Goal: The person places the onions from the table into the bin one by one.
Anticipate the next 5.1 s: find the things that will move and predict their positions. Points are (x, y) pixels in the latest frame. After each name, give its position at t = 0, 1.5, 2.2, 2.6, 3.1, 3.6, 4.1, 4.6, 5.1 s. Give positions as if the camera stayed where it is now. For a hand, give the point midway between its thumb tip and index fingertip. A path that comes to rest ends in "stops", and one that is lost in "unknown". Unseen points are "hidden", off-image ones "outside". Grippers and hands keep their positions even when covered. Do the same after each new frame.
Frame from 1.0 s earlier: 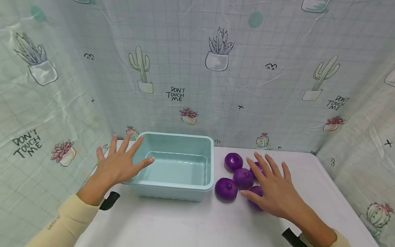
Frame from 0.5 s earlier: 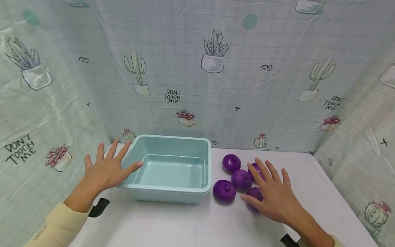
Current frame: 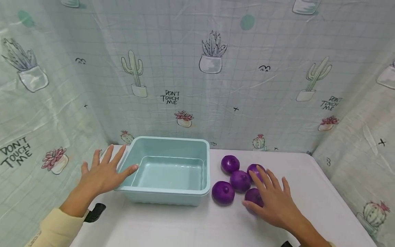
purple onion: (254, 200) (254, 200) (255, 200) (255, 201) (252, 200) (245, 198) (237, 192) (224, 186) (211, 178)
left hand: (129, 156) (119, 161) stops
right hand: (246, 187) (249, 198) (252, 201) (251, 203) (248, 203) (242, 201) (235, 197) (224, 190) (211, 183)

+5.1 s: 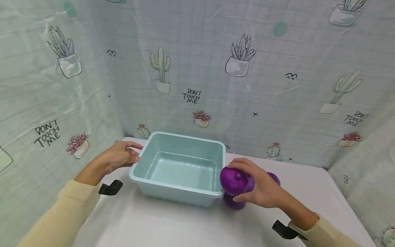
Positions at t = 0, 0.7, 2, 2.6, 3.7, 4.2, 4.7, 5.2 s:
purple onion: (234, 180) (218, 167) (182, 148) (171, 153) (166, 159) (170, 168) stops
right hand: (230, 185) (215, 172) (178, 152) (168, 156) (163, 162) (162, 160) (183, 159) (226, 176)

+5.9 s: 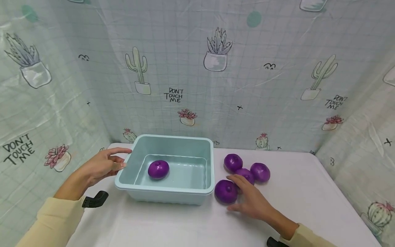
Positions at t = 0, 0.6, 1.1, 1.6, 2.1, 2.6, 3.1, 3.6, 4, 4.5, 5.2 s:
purple onion: (226, 191) (225, 193) (227, 191) (227, 191) (216, 183) (195, 177) (177, 170) (160, 162) (155, 165) (151, 172) (149, 180)
right hand: (226, 194) (221, 193) (223, 193) (223, 195) (210, 188) (192, 183) (174, 176) (155, 167) (151, 169) (146, 177) (144, 184)

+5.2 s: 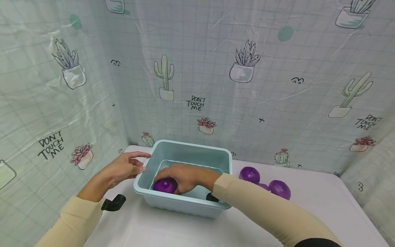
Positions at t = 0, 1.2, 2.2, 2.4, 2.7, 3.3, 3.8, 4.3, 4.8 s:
purple onion: (279, 190) (279, 190) (279, 190) (279, 190) (282, 190) (285, 190) (285, 185) (273, 179) (254, 173)
right hand: (161, 190) (208, 171) (277, 183) (278, 189) (276, 191) (279, 192) (279, 188) (266, 183) (248, 177)

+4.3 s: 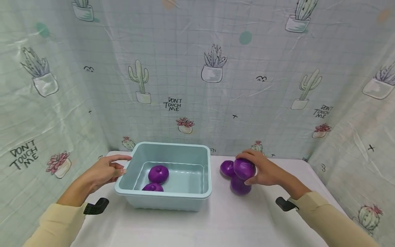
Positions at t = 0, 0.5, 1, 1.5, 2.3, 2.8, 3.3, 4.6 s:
purple onion: (244, 168) (227, 164) (212, 160) (196, 161) (181, 165) (178, 169) (176, 173) (184, 177)
right hand: (240, 173) (223, 168) (208, 164) (192, 165) (177, 169) (175, 173) (173, 177) (199, 160)

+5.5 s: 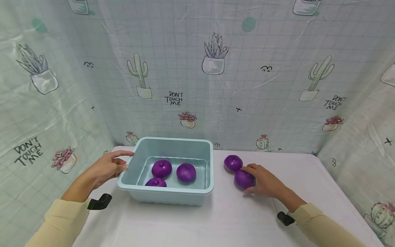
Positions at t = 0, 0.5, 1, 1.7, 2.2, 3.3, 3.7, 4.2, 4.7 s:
purple onion: (244, 179) (244, 183) (243, 180) (227, 177) (206, 172) (177, 177) (175, 182) stops
right hand: (242, 182) (239, 187) (239, 184) (223, 182) (203, 179) (174, 181) (169, 186) (167, 187) (194, 157)

